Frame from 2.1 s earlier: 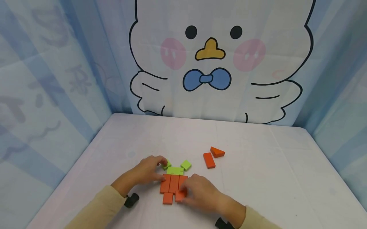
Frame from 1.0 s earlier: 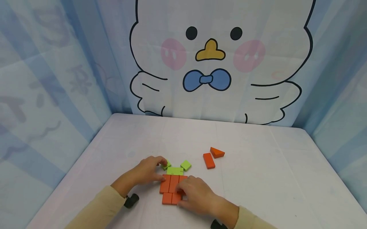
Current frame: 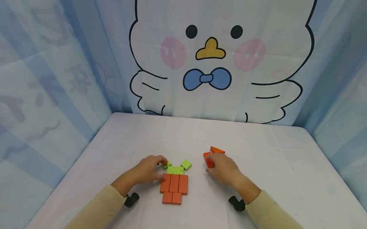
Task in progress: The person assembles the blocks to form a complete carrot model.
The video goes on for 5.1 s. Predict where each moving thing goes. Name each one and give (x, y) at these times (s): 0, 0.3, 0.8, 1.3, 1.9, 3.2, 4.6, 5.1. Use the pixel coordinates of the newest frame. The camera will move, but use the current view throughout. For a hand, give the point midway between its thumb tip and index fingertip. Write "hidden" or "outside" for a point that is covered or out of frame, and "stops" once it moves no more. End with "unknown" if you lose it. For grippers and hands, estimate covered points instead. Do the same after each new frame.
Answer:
orange rectangular block: (209, 160) (209, 159) (208, 159) (206, 161) (205, 164) (173, 200) (171, 209) (171, 209)
right hand: (207, 165) (210, 161) (208, 160) (208, 161) (207, 163) (177, 198) (174, 208) (174, 207)

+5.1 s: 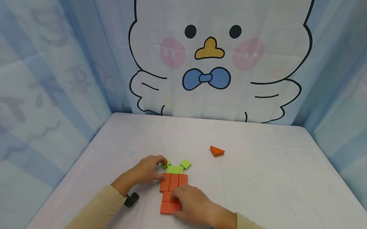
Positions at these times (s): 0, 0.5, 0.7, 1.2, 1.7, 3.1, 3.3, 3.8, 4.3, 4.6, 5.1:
orange triangular block: (216, 151) (216, 151) (216, 151) (216, 151) (216, 151) (194, 173) (188, 181) (173, 210) (168, 222) (168, 221) (169, 217)
right hand: (174, 206) (182, 189) (197, 170) (219, 151) (217, 150) (195, 173) (189, 180) (173, 209) (167, 221) (167, 220) (169, 216)

